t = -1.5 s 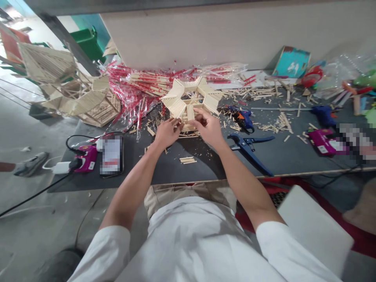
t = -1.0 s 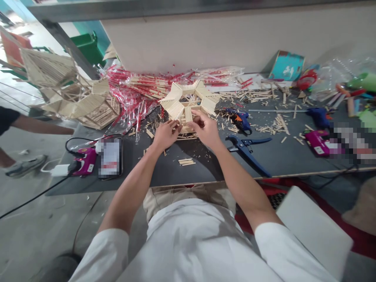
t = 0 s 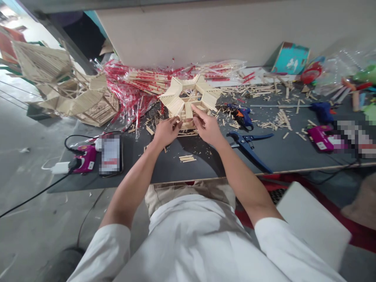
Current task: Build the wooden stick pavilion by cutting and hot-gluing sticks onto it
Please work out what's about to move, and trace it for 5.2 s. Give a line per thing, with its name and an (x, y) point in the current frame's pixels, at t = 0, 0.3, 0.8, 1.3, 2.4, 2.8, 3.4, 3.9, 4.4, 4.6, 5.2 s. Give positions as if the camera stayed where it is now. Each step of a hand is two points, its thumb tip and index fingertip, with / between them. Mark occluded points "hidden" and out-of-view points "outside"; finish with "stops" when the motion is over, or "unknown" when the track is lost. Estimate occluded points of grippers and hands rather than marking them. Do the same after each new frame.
blue hot glue gun: (242, 115) (242, 115) (242, 115) (242, 115) (242, 115) (239, 113) (237, 80) (213, 86) (212, 89) stops
right hand: (193, 118)/(188, 106) (192, 120)/(188, 106) (191, 121)/(188, 108) (268, 90)/(253, 98) (251, 93)/(250, 99) (233, 116)/(249, 113) (231, 93)/(235, 87) (211, 95)/(215, 86) (211, 97)/(214, 87) stops

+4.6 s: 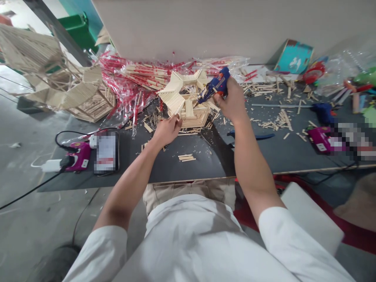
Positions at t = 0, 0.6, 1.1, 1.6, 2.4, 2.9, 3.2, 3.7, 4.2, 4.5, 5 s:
blue hot glue gun: (216, 85) (216, 86) (218, 84) (221, 81) (219, 80) (221, 80) (221, 81) (256, 87) (243, 112) stops
right hand: (211, 93)/(215, 84) (212, 94)/(215, 86) (212, 90)/(217, 83) (215, 87)/(221, 78) (215, 88)/(220, 78) (220, 91)/(224, 81) (218, 88)/(224, 80) (244, 96)/(252, 97) (265, 81)/(259, 86) (188, 150)/(188, 147) (185, 158)/(184, 153)

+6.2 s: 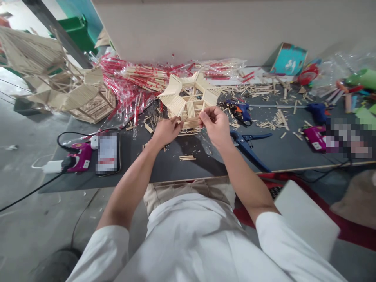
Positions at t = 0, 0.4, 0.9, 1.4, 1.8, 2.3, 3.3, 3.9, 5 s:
short wooden stick: (199, 115) (195, 110) stops
right hand: (200, 112)/(203, 115) (196, 110)/(197, 118) (194, 108)/(199, 122) (193, 108)/(198, 122) (192, 107)/(198, 120) (193, 106)/(198, 120) (200, 126)/(202, 128) (187, 96)/(195, 97) (184, 100)/(190, 100)

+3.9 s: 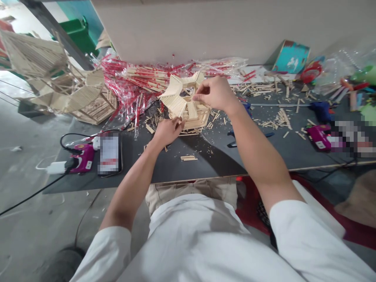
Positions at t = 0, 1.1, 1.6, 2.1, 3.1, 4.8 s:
left hand: (183, 123)/(180, 124) (181, 122)/(179, 122) (180, 123)/(178, 122) (171, 125)/(170, 127) (147, 124)/(144, 120) (149, 83)/(148, 82)
right hand: (188, 96)/(196, 97) (185, 99)/(191, 100) (238, 76)/(226, 92) (222, 111)/(220, 112) (200, 130)/(199, 132) (201, 129)/(196, 131)

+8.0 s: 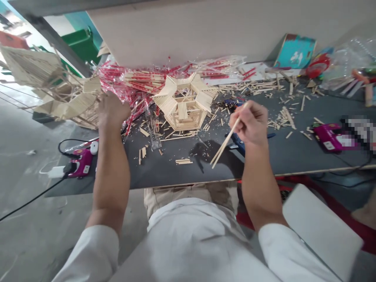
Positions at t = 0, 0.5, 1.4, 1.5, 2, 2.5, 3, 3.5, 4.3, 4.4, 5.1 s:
pair of long wooden chopsticks: (226, 142) (202, 136) (189, 137) (189, 137) (185, 139) (185, 141) (189, 137) (190, 134) (191, 135) (190, 135) (189, 137)
left hand: (131, 94)/(118, 101) (166, 117)/(167, 118) (176, 139)/(176, 138) (175, 139)/(176, 138) (175, 138)/(178, 139) (173, 140)/(175, 142) (176, 137)/(178, 139) (174, 140)/(183, 136) (175, 139)/(182, 135) (174, 137)/(181, 133) (187, 154)/(189, 154)
right hand: (243, 109)/(238, 118) (219, 113)/(217, 119) (203, 139)/(204, 136) (203, 139)/(203, 137) (196, 140)/(198, 140) (196, 140)/(198, 141) (199, 135)/(201, 136) (196, 139)/(198, 131) (197, 131)/(201, 131) (197, 131)/(200, 132) (192, 140)/(192, 141)

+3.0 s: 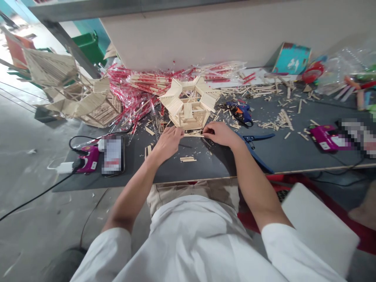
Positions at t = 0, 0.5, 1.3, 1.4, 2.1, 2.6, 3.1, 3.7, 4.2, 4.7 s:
pair of long wooden chopsticks: (193, 136) (195, 133) (196, 134) (195, 134) (193, 136) (194, 134) (194, 136) (201, 127) (193, 130) (193, 131)
short wooden stick: hidden hidden (187, 158) (187, 158) (190, 158) (192, 157) (188, 155) (191, 138) stops
left hand: (181, 135)/(183, 137) (179, 139)/(188, 135) (180, 137)/(186, 134) (180, 136)/(186, 132) (192, 151)/(194, 152) (191, 159)/(189, 157) (186, 157)/(187, 156) (190, 143)/(189, 143) (190, 141)/(187, 137) (190, 143)/(190, 136)
right hand: (203, 134)/(204, 136) (201, 137)/(202, 130) (202, 130)/(205, 130) (202, 130)/(204, 131) (196, 138)/(196, 140) (195, 138)/(195, 138) (194, 139)/(195, 140) (194, 139)/(194, 141) (189, 141)/(191, 143) (189, 143)/(193, 143)

